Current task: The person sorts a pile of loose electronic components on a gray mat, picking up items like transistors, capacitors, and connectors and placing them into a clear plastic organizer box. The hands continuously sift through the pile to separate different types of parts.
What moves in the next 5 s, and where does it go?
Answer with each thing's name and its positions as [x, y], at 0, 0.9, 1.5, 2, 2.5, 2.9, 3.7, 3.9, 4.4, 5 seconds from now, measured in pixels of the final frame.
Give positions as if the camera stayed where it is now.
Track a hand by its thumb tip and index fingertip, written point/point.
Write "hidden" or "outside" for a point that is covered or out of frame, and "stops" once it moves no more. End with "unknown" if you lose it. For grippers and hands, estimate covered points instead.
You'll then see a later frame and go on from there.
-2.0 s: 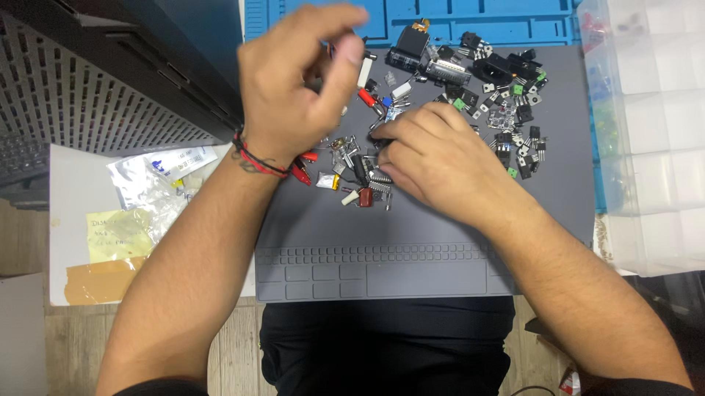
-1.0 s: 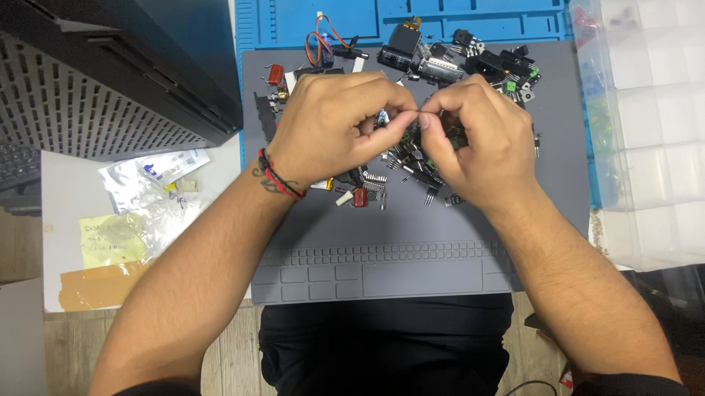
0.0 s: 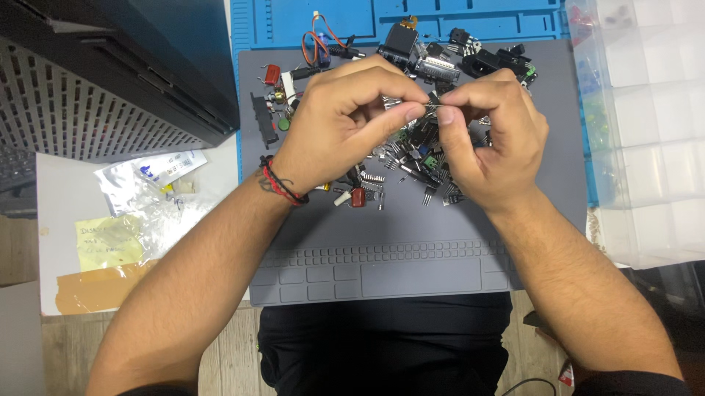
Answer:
left hand: [421, 108]/[424, 103] [404, 107]/[417, 83] [392, 92]/[409, 63] [394, 97]/[409, 77] [430, 204]/[460, 135] [416, 165]/[446, 125] [414, 146]/[446, 102] [377, 110]/[426, 65] [361, 98]/[404, 39] [359, 103]/[409, 59]
right hand: [447, 103]/[451, 104] outside outside [552, 173]/[556, 143] [528, 170]/[530, 136] [474, 199]/[473, 156] [526, 173]/[537, 140] [527, 170]/[539, 139] [551, 165]/[586, 117] [537, 167]/[578, 111]

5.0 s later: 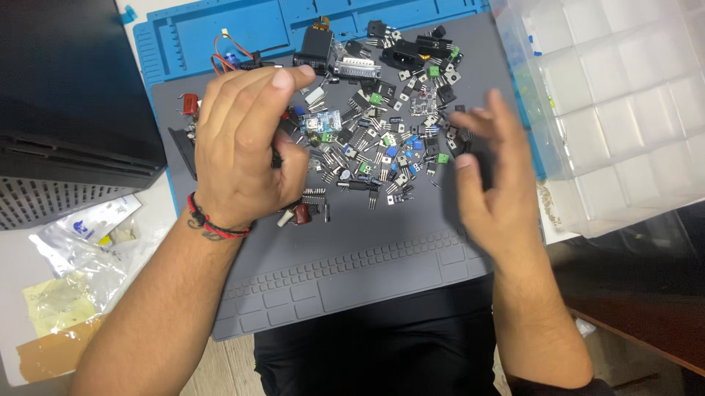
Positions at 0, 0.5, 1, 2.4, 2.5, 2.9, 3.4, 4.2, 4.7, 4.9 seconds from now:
black and silver multi-pin connector: [356, 67] [356, 67] [356, 67] [395, 25] [388, 41] [376, 78] [382, 47] [375, 62] [370, 72] [368, 76]
left hand: [267, 125]/[282, 82] [269, 133]/[299, 90] [269, 133]/[302, 90] [185, 110]/[179, 59] [186, 106]/[179, 54] [190, 102]/[183, 52] [164, 101]/[147, 53] [147, 86]/[117, 41] [357, 248]/[342, 210] [412, 352]/[414, 337]
right hand: [467, 156]/[492, 94] [506, 149]/[523, 94] [486, 155]/[482, 105] [402, 33]/[403, 22] [396, 48]/[397, 29] [382, 87]/[382, 58] [384, 50]/[395, 40] [394, 70]/[359, 50] [367, 83]/[350, 58] [361, 80]/[350, 53]

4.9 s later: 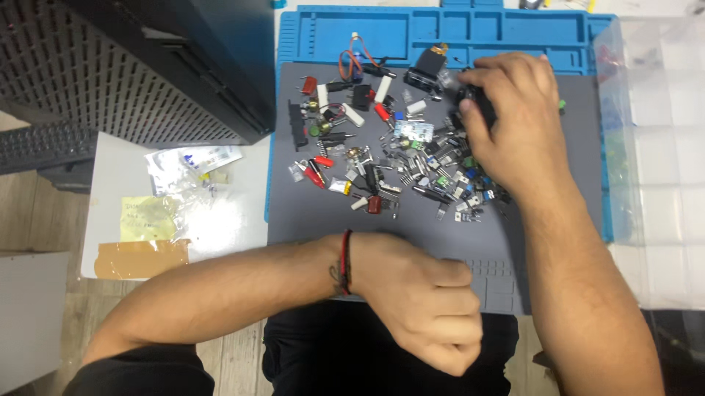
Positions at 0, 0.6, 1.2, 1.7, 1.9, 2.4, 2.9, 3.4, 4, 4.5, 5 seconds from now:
black and silver multi-pin connector: [476, 101] [490, 81] stops
red-brown film capacitor: [374, 205] [374, 205] [374, 205] [374, 205] [374, 205] [374, 205] [374, 205] [375, 206] [360, 185] [347, 168] [347, 168]
left hand: [469, 345]/[468, 336] [448, 355]/[443, 329] [452, 347]/[447, 321] [454, 346]/[446, 317] [453, 345]/[444, 316] [451, 342]/[434, 313] [453, 354]/[431, 325] [451, 358]/[433, 329] [457, 350]/[436, 318] [457, 345]/[435, 313] [456, 345]/[430, 311]
right hand: [467, 103]/[465, 78] [359, 165]/[315, 158] [324, 194]/[307, 178] [327, 188]/[322, 168] [331, 164]/[323, 116] [372, 113]/[369, 70] [439, 71]/[443, 39] [374, 228]/[363, 201] [376, 163]/[383, 154] [398, 105]/[387, 90] [370, 158]/[369, 124]

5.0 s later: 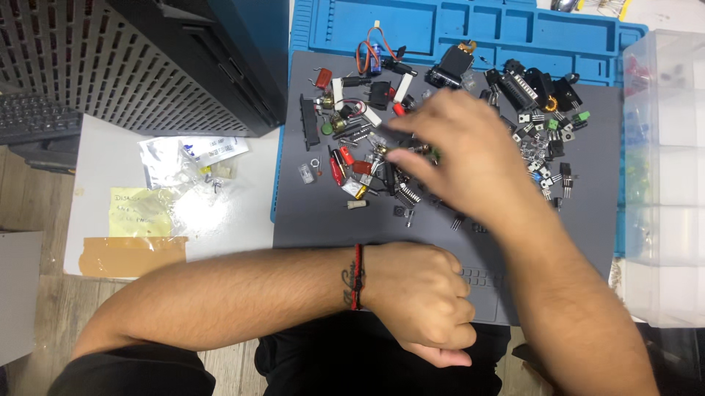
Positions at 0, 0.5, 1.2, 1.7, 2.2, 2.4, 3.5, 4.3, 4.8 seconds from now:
right hand: [389, 161]/[391, 123] [370, 153]/[366, 134] [475, 108]/[488, 112] [433, 161]/[426, 157] [406, 185]/[396, 177] [386, 181]/[385, 167] [401, 201]/[391, 192] [392, 205]/[400, 184] [399, 156]/[406, 148]

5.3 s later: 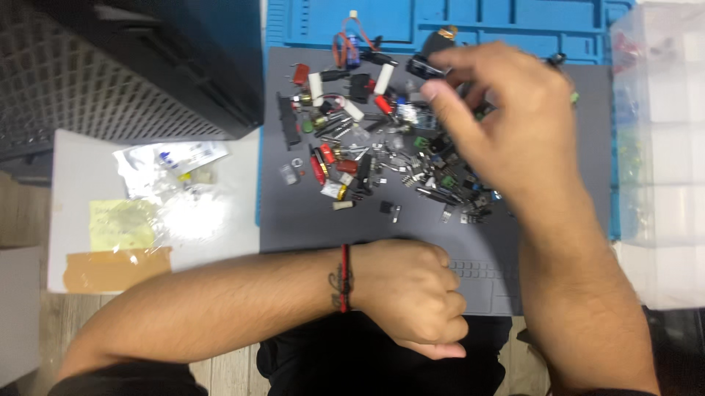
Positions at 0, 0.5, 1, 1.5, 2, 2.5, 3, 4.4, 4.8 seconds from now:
small dark electronic component: hidden hidden hidden hidden [467, 197] [464, 194] [475, 175] hidden hidden
left hand: [464, 353]/[432, 316] [441, 215]/[410, 195] [415, 187]/[387, 186] [443, 200]/[416, 207] [442, 215]/[410, 201] [448, 201]/[411, 197] [447, 202]/[405, 200] [442, 201]/[397, 201] [442, 198]/[398, 198]
right hand: [424, 84]/[432, 60] [504, 98]/[499, 91] [629, 49]/[624, 62] [600, 65]/[598, 59] [471, 207]/[467, 197] [471, 205]/[465, 196] [486, 178]/[478, 176] outside outside

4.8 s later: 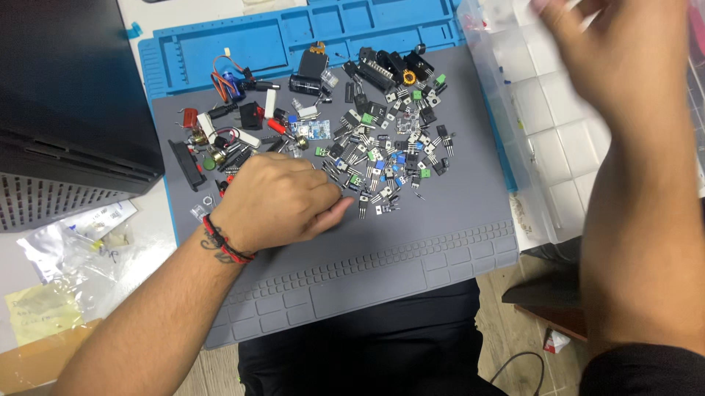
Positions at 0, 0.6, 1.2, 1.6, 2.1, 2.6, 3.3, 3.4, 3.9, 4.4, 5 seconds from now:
tiny black component with metal legs: hidden hidden hidden hidden hidden hidden hidden hidden [403, 167] [351, 162] [336, 152]
left hand: [350, 197]/[311, 208] [353, 202]/[315, 209] [356, 208]/[317, 213] [356, 208]/[317, 215] [355, 207]/[316, 212] [354, 207]/[316, 211] [356, 203]/[319, 211] [357, 204]/[320, 210] [355, 203]/[335, 202] [354, 171]/[342, 148] [320, 150]/[334, 149]
right hand: outside [459, 173]/[441, 154] [471, 168]/[449, 155] [468, 146]/[463, 132] [431, 146]/[414, 139] [426, 179]/[421, 174] [424, 155]/[439, 167] [419, 169]/[436, 168] [414, 165]/[419, 165] [364, 162]/[365, 161] [336, 156]/[335, 151]

